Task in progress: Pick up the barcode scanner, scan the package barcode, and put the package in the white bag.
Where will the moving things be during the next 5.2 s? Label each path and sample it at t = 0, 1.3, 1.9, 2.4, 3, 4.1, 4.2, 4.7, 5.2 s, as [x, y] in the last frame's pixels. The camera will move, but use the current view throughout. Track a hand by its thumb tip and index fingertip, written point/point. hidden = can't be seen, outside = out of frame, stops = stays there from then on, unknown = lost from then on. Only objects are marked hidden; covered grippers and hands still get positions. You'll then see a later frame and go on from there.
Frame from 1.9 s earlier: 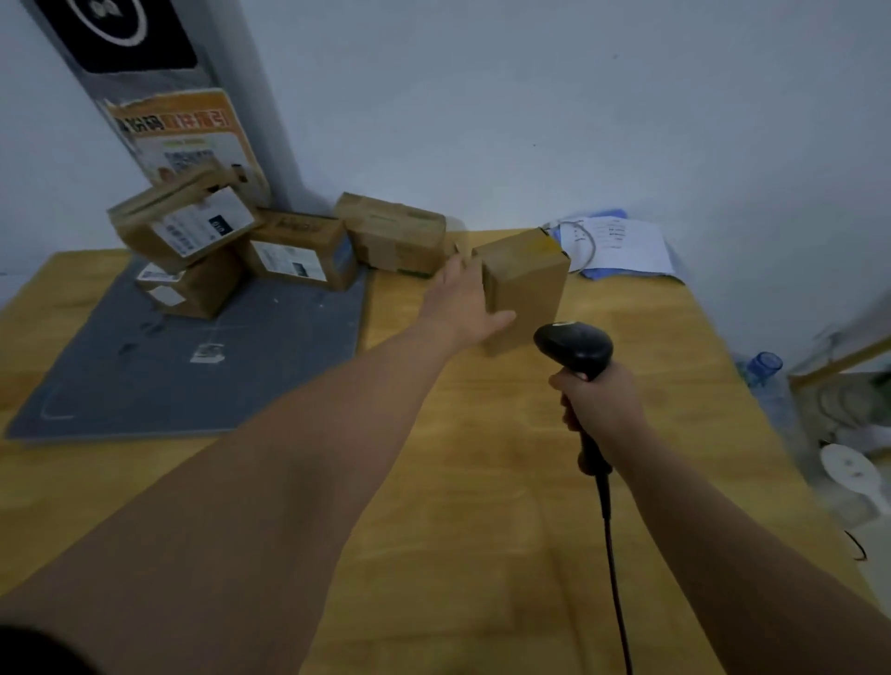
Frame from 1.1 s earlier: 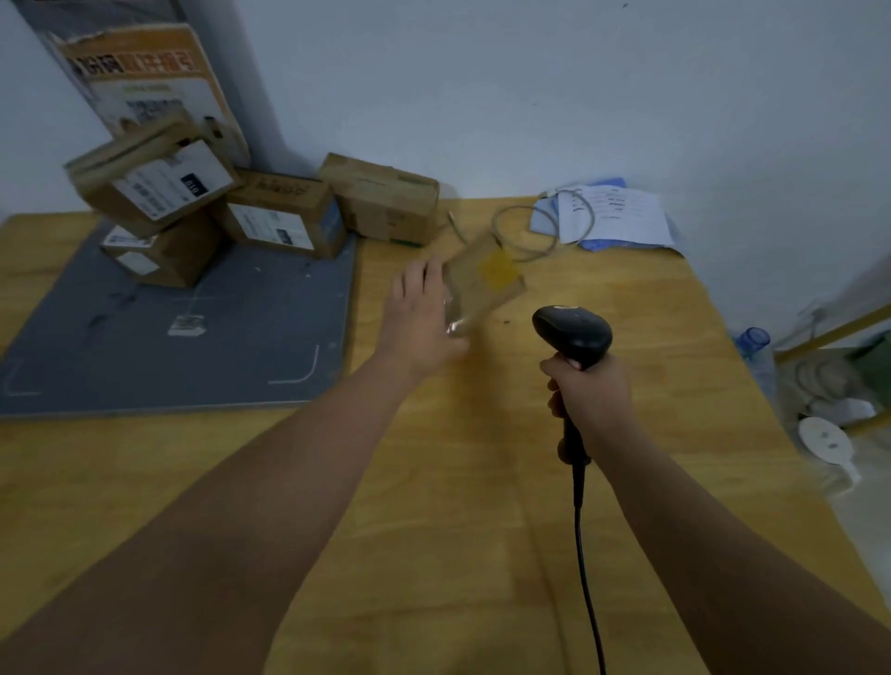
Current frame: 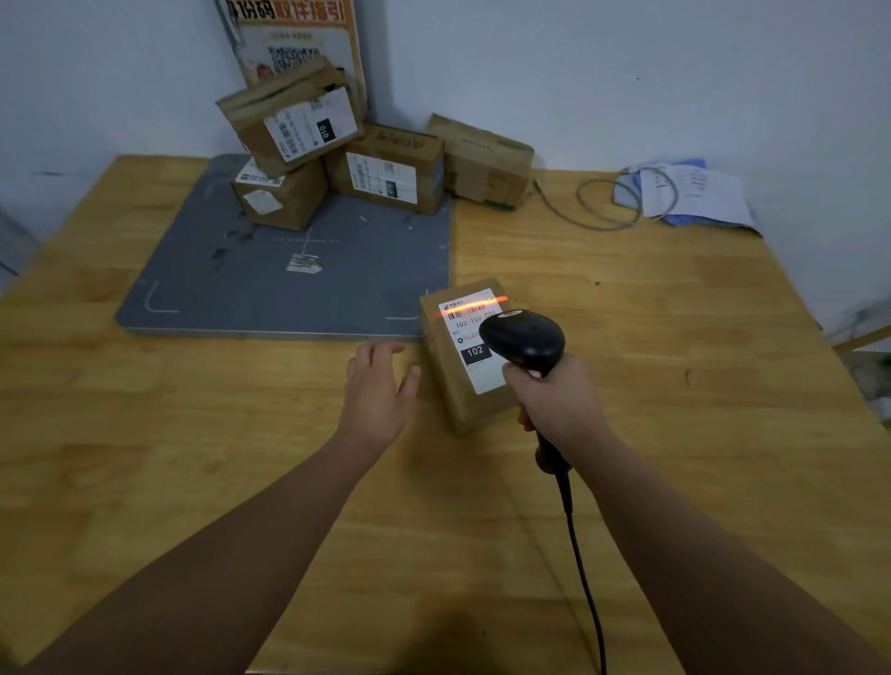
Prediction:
black corded barcode scanner: [526, 349] [515, 390] [268, 660] outside outside outside outside [373, 80] [377, 114]
cardboard box with 102 label: [471, 352] [431, 354] outside outside outside hidden hidden hidden hidden
worn taped cardboard box with 010 label: [291, 117] [291, 117] [291, 117] hidden hidden [294, 109] [299, 117] [320, 150] [331, 174]
small cardboard box with white labels: [280, 192] [280, 192] [280, 192] [280, 192] [280, 192] [280, 192] [280, 192] [280, 192] [299, 209]
long cardboard box with printed characters: [388, 168] [388, 168] [388, 168] [388, 168] [388, 168] [388, 168] [388, 168] [388, 168] [395, 199]
left hand: [413, 363]/[399, 340] [431, 363]/[401, 342] outside outside outside [264, 107]/[229, 92] [248, 87]/[215, 82] [245, 89]/[258, 151] [245, 127]/[281, 164]
right hand: [510, 371]/[514, 388] [491, 415]/[506, 446] outside outside outside [390, 15]/[406, 21] [364, 36]/[369, 32] [344, 83]/[359, 103] [344, 135]/[347, 132]

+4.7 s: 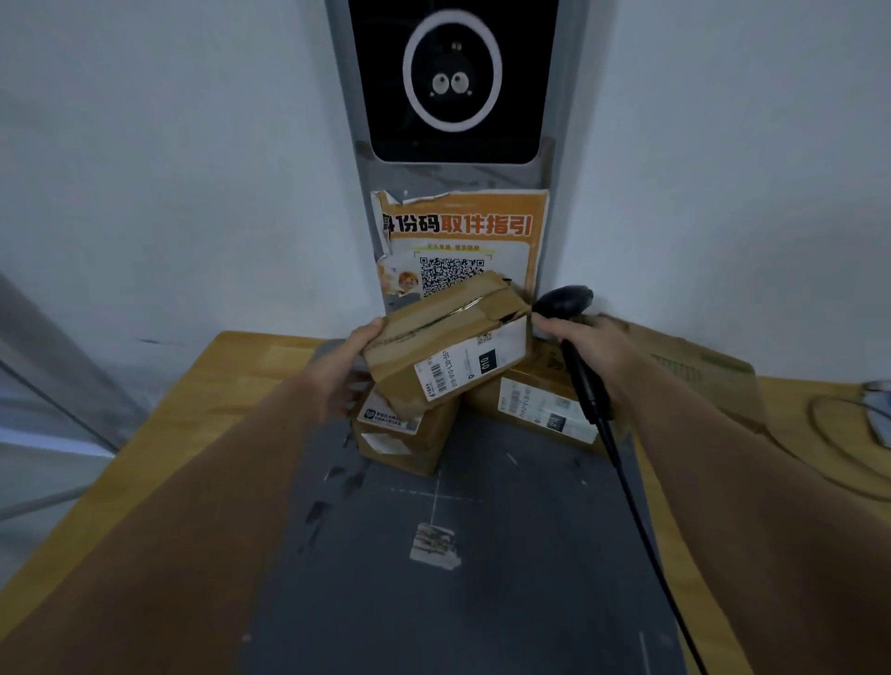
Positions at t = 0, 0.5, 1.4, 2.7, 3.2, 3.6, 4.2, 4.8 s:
black corded barcode scanner: [565, 310] [576, 362] outside hidden hidden hidden hidden hidden
worn taped cardboard box with 010 label: [448, 344] [460, 377] outside outside outside outside outside outside
small cardboard box with white labels: [405, 429] [439, 468] outside outside stops
long cardboard box with printed characters: [543, 399] [573, 454] outside outside stops
left hand: [391, 320]/[390, 383] [384, 368]/[419, 401] outside unknown
right hand: [529, 317]/[535, 329] [525, 391]/[523, 376] outside unknown

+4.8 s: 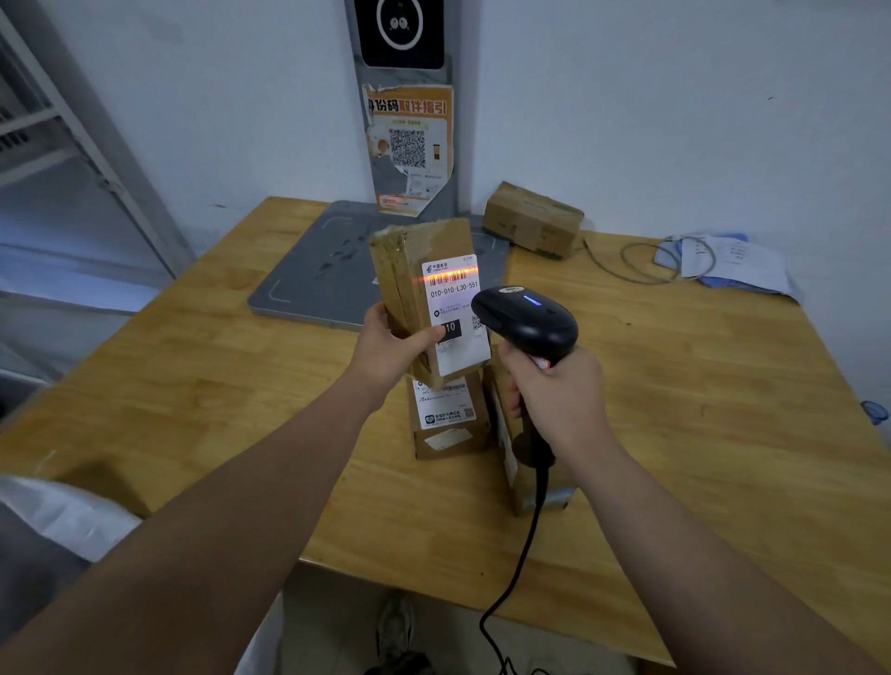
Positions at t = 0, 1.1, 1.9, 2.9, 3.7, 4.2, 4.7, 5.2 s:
black corded barcode scanner: [529, 330] [105, 597] [268, 552] [478, 404] [469, 407] [469, 405] [467, 414] [470, 415]
worn taped cardboard box with 010 label: [433, 299] outside hidden hidden hidden hidden hidden hidden
small cardboard box with white labels: [450, 415] [450, 415] [450, 415] [448, 403] [409, 396] stops
left hand: [441, 328]/[400, 302] outside [196, 540]/[200, 502] [446, 441]/[405, 413] [409, 437]/[365, 389] stops
right hand: [502, 344]/[506, 379] [68, 634]/[95, 631] [244, 574]/[244, 595] [460, 423]/[464, 409] [448, 419]/[451, 436] [449, 420]/[451, 440] [447, 428]/[452, 448] [449, 432]/[454, 447]

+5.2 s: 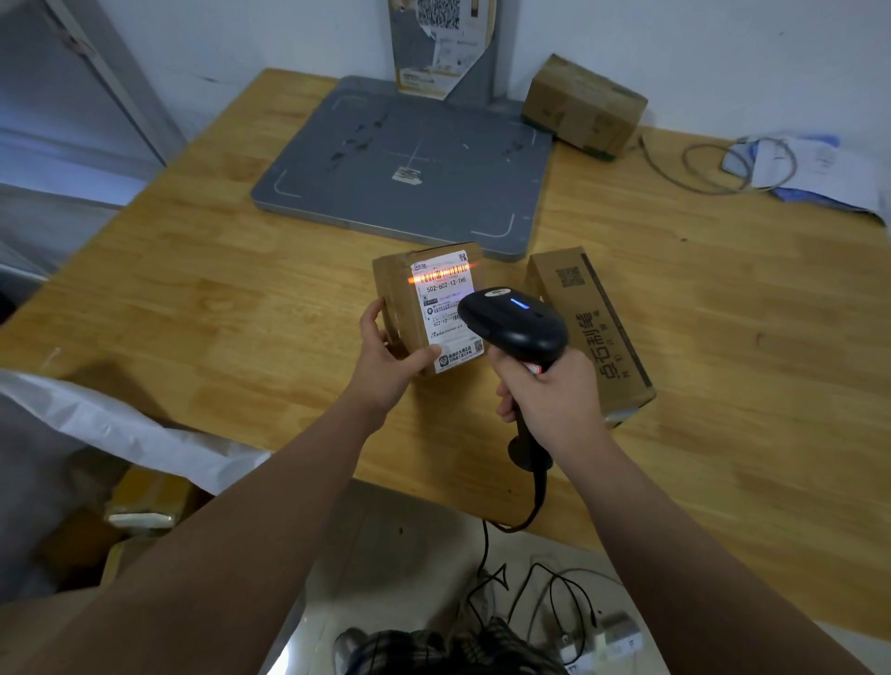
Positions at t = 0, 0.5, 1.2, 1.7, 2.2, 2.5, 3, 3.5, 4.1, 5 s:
black corded barcode scanner: [517, 330] [382, 370] [140, 531] [228, 479] [587, 350] [615, 343] [632, 338] [562, 306] [556, 307] [554, 316]
small cardboard box with white labels: [432, 308] [330, 322] [29, 519] [46, 529] stops
long cardboard box with printed characters: [593, 331] [593, 331] [593, 331] [593, 331] [593, 331] [567, 331] [507, 302] [458, 296] [457, 294] [449, 300]
left hand: [436, 350]/[384, 298] [340, 371]/[280, 319] [48, 571]/outside [134, 479]/[112, 441] [422, 387]/[403, 345] [487, 357]/[465, 322] [485, 306]/[484, 308] [458, 308]/[417, 282] [453, 306]/[416, 283] [444, 317]/[405, 298]
right hand: [492, 347]/[495, 365] [353, 402]/[357, 419] [105, 569]/[136, 562] [204, 509]/[215, 535] [524, 379]/[570, 377] [576, 382]/[618, 366] [592, 342]/[585, 341] [535, 332]/[541, 355] [535, 340]/[540, 352] [528, 345]/[534, 370]

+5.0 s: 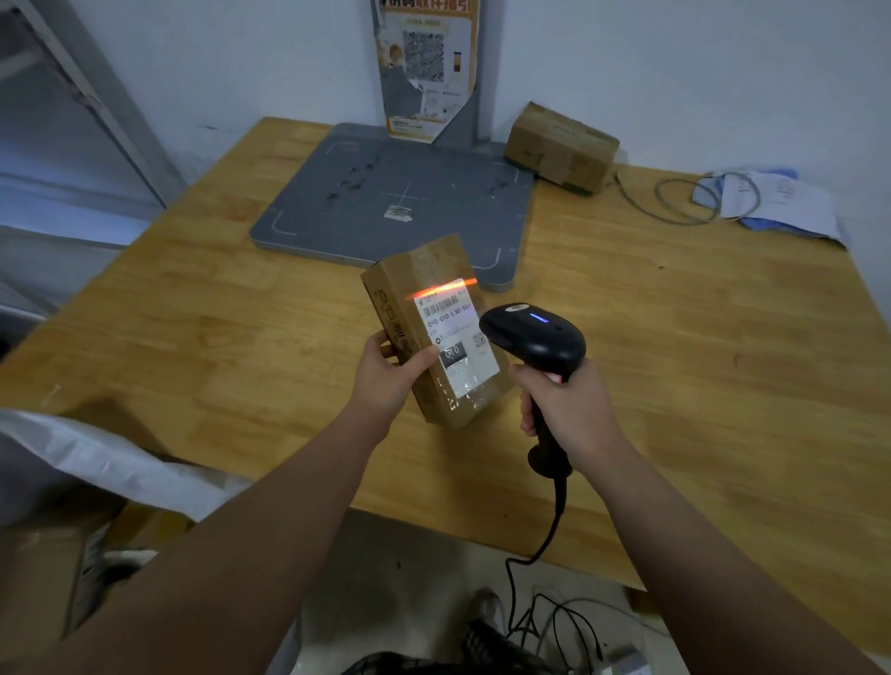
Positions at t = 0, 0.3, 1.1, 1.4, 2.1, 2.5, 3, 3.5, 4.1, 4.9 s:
black corded barcode scanner: [537, 344] [392, 395] [169, 555] [279, 575] [196, 524] [209, 563] [80, 599] [84, 600] [182, 492] [690, 189]
long cardboard box with printed characters: [440, 330] [316, 387] outside [4, 662] outside outside outside outside outside hidden
left hand: [435, 347]/[398, 330] [314, 413]/[284, 392] outside [4, 674]/outside outside outside outside outside [105, 543]/[101, 484] [551, 227]/[549, 179]
right hand: [514, 372]/[521, 396] [371, 427]/[379, 452] [144, 597]/[164, 589] [245, 639]/[281, 595] [186, 582]/[213, 511] [205, 612]/[229, 563] [82, 649]/[93, 607] [90, 648]/[96, 610] [189, 533]/[191, 509] [670, 226]/[690, 229]

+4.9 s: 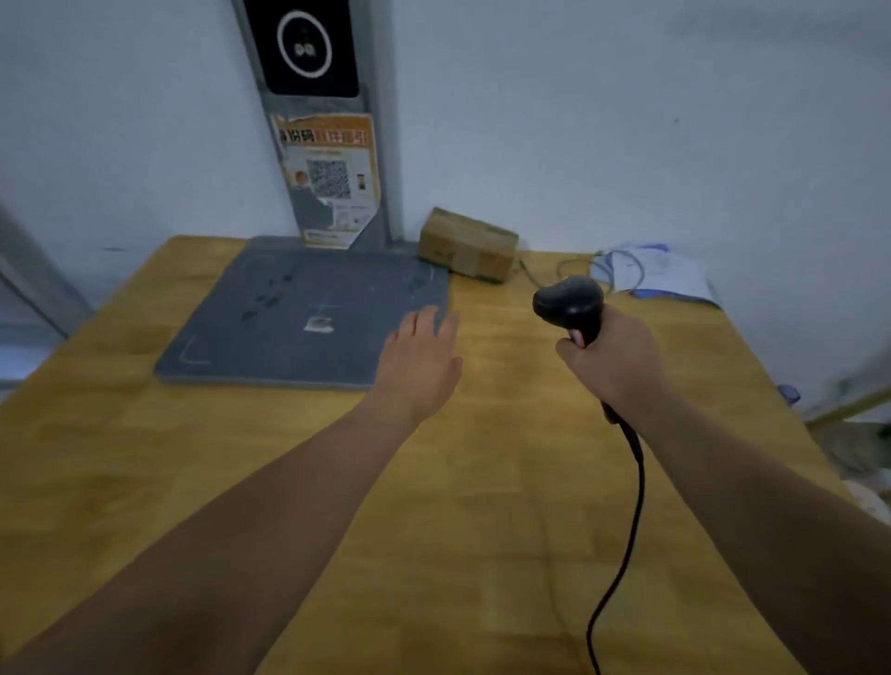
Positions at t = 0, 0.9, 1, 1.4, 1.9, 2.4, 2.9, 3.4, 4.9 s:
black corded barcode scanner: [572, 309] [526, 259] [524, 266] [544, 236] [548, 285] [591, 359] [474, 421] [443, 545] [377, 647]
cardboard box with green tape and 060 label: [468, 245] [469, 253] [468, 253] [479, 263] [468, 310] [485, 439] [443, 558] [432, 589] [321, 510]
left hand: [459, 350]/[450, 304] [453, 222]/[411, 221] [450, 229]/[419, 228] [430, 244]/[423, 239] [428, 273]/[420, 262] [487, 467]/[450, 432] [439, 530]/[413, 459] [406, 574]/[354, 506] [312, 570]/[242, 504]
right hand: [563, 341]/[580, 344] [509, 266]/[514, 270] [506, 269]/[511, 275] [524, 223]/[528, 239] [515, 292]/[532, 286] [548, 393]/[556, 379] [454, 486]/[455, 449] [427, 575]/[443, 596] [349, 673]/outside

